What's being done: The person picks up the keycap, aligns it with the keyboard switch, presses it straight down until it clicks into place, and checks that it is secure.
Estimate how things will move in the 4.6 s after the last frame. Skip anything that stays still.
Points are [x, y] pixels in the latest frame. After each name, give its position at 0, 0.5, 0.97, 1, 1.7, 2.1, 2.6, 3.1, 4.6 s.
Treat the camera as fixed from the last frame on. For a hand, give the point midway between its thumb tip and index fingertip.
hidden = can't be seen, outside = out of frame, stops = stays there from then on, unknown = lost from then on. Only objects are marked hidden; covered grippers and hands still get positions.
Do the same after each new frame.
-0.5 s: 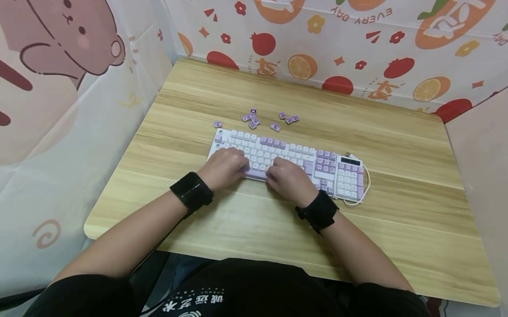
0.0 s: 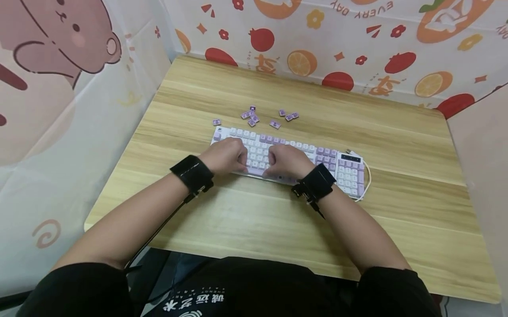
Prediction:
wide purple shift keycap: [217, 122] [217, 122] [217, 122] [217, 122] [217, 122] [216, 118] [232, 130] [255, 146] [303, 170]
left hand: [231, 169] [233, 170] [231, 172] [231, 171] [233, 169] [207, 116] [210, 113] [242, 139] [250, 157]
right hand: [255, 172] [252, 175] [254, 174] [254, 173] [252, 174] [248, 174] [249, 171] [245, 147] [293, 172]

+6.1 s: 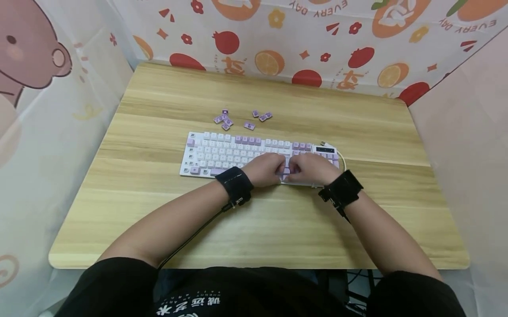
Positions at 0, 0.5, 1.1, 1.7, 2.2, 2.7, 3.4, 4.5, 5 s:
medium-wide purple keycap: [249, 126] [249, 126] [249, 126] [252, 129] [247, 132] [262, 125] [273, 160] [182, 154] [185, 158]
left hand: [265, 177] [267, 178] [231, 126] [237, 130] [234, 130] [252, 121] [262, 155] [176, 159] [172, 161]
right hand: [276, 178] [275, 182] [274, 184] [275, 185] [275, 186] [272, 156] [255, 158] [216, 168] [216, 173]

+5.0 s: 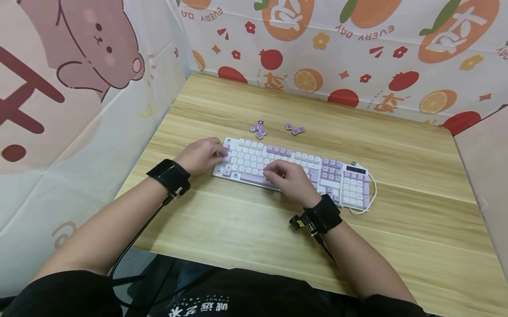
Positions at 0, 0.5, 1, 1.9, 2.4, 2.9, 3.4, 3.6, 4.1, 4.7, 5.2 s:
small purple keycap: [300, 129] [300, 129] [300, 129] [300, 129] [300, 131] [300, 131] [281, 155] [282, 157] [285, 156] [301, 176] [312, 188]
left hand: [212, 159] [212, 158] [209, 154] [214, 161] [212, 160] [226, 149] [271, 153] [273, 155] [277, 157] [288, 175] [290, 176]
right hand: [252, 173] [246, 175] [249, 179] [263, 153] [284, 134] [285, 129] [271, 154] [272, 156] [272, 157] [288, 178] [300, 187]

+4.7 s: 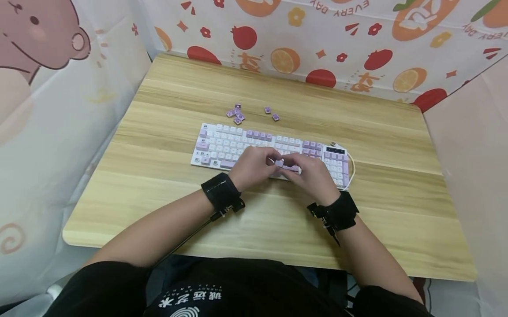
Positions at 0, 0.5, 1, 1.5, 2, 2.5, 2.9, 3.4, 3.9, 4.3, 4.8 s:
small purple keycap: [279, 163] [292, 174] [287, 175] [287, 174] [285, 178] [285, 178] hidden hidden hidden hidden hidden
small purple keycap: [240, 117] [240, 117] [240, 117] [240, 117] [240, 117] [240, 117] [240, 117] [249, 122] [261, 129] [267, 148] [271, 152]
left hand: [266, 163] [268, 163] [267, 170] [268, 166] [261, 155] [223, 115] [227, 122] [231, 118] [252, 125] [255, 142] [259, 149]
right hand: [267, 166] [280, 175] [278, 176] [278, 170] [276, 173] [275, 178] [276, 179] [277, 179] [270, 151] [255, 148] [254, 154]

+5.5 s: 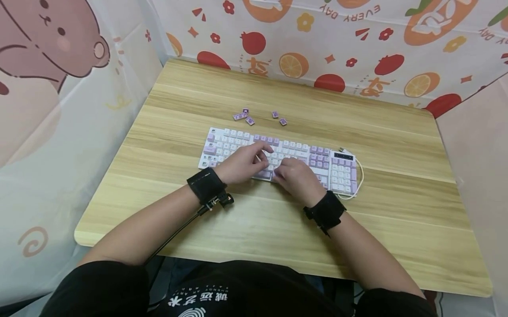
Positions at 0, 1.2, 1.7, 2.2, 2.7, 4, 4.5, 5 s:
long purple keycap: [240, 116] [240, 116] [240, 116] [241, 115] [242, 117] [268, 152] [273, 154] [248, 165]
left hand: [258, 158] [259, 163] [256, 162] [230, 119] [223, 119] [260, 155] [257, 152] [234, 167]
right hand: [261, 177] [266, 172] [262, 177] [259, 181] [260, 182] [260, 149] [256, 156] [236, 167]

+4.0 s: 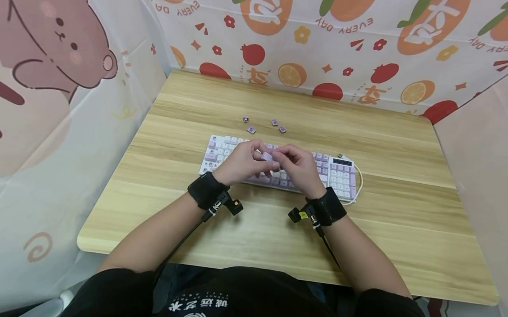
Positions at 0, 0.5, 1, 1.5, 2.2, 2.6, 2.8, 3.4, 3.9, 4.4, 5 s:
long purple keycap: [268, 157] [272, 159] [248, 170] [204, 163] [203, 161] [204, 162] [204, 160] [203, 166] [203, 166] [203, 166] hidden
small purple keycap: [251, 130] [251, 130] [251, 130] [251, 130] [251, 130] [251, 130] [251, 130] [251, 130] [249, 131] [245, 129] [248, 155]
left hand: [260, 160] [257, 157] [235, 172] [189, 164] [192, 165] [185, 158] [186, 160] [186, 167] [183, 167] [182, 159] [228, 158]
right hand: [260, 154] [256, 161] [236, 172] [214, 166] [199, 163] [200, 162] [201, 162] [237, 136] [232, 134] [226, 135] [230, 156]

